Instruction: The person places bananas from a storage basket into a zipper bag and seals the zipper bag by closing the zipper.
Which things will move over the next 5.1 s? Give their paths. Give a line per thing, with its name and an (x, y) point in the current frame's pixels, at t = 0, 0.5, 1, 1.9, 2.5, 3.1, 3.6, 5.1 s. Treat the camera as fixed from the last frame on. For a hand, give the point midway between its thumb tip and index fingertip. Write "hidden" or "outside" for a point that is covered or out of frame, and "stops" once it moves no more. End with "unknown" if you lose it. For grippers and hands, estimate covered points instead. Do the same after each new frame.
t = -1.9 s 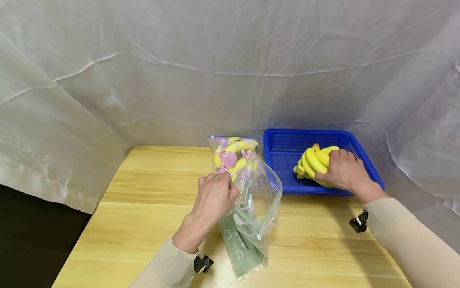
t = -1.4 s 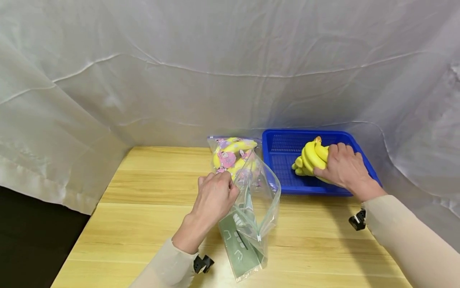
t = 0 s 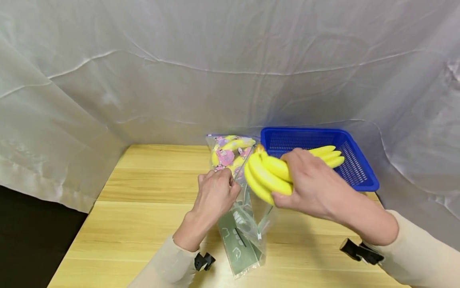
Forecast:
clear zipper bag with green print: hidden (244, 232) (242, 238) (234, 244) (231, 244) (230, 230) (246, 227) (249, 217)
yellow banana bunch with orange-brown stem: hidden (272, 197) (275, 205) (266, 217) (254, 221) (239, 214) (246, 212) (247, 217)

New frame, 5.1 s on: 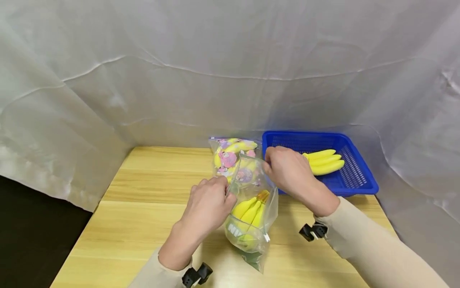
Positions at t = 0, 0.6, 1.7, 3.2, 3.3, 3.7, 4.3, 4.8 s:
yellow banana bunch with yellow stem: (323, 162) (323, 162) (323, 162) (310, 159) (310, 159) (308, 159) (298, 167) (298, 162)
right hand: (268, 164) (262, 245) (297, 175) (308, 166) (308, 166) (306, 166) (303, 163) (299, 164)

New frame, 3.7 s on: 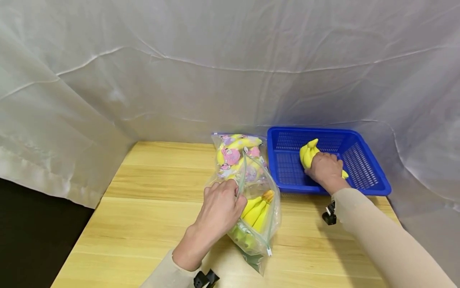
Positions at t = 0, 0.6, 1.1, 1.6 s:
yellow banana bunch with yellow stem: (316, 158) (304, 166) (305, 161) (305, 160)

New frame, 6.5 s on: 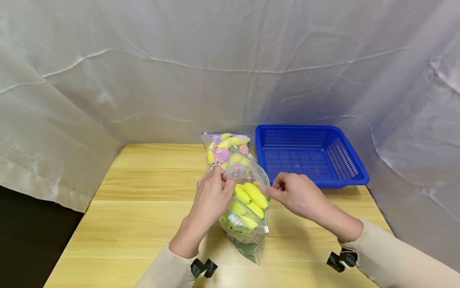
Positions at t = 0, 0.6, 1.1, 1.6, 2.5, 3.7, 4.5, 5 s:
clear zipper bag with green print: (246, 210) (246, 208) (246, 203) (254, 198) (247, 192) (244, 195) (237, 195) (238, 193)
yellow banana bunch with orange-brown stem: (240, 228) (244, 232) (250, 226) (265, 222) (264, 214) (261, 208) (252, 207) (254, 204)
yellow banana bunch with yellow stem: (249, 202) (244, 203) (246, 204) (258, 202) (252, 196) (251, 193) stops
left hand: (230, 180) (230, 179) (217, 161) (214, 165) (195, 169) (200, 178) (191, 174) (197, 164)
right hand: (273, 190) (263, 193) (284, 206) (302, 189) (298, 171) (293, 170) (285, 168) (283, 163)

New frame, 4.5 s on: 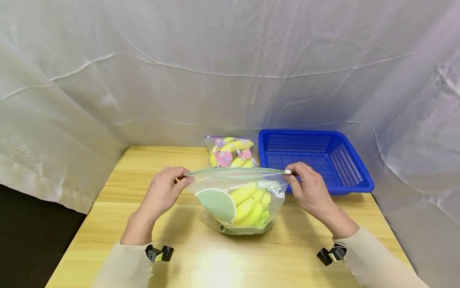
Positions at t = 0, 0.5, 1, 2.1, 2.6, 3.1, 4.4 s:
clear zipper bag with green print: (239, 200) (240, 198) (238, 200) (239, 211) (242, 209) (243, 210) (251, 203)
yellow banana bunch with orange-brown stem: (254, 218) (256, 217) (251, 219) (257, 221) (259, 223) (258, 224) (265, 222)
yellow banana bunch with yellow stem: (247, 198) (250, 198) (242, 202) (251, 209) (251, 208) (252, 210) (259, 205)
left hand: (193, 178) (200, 168) (200, 172) (277, 175) (270, 172) (269, 174) (250, 171)
right hand: (288, 173) (286, 168) (280, 176) (280, 180) (287, 178) stops

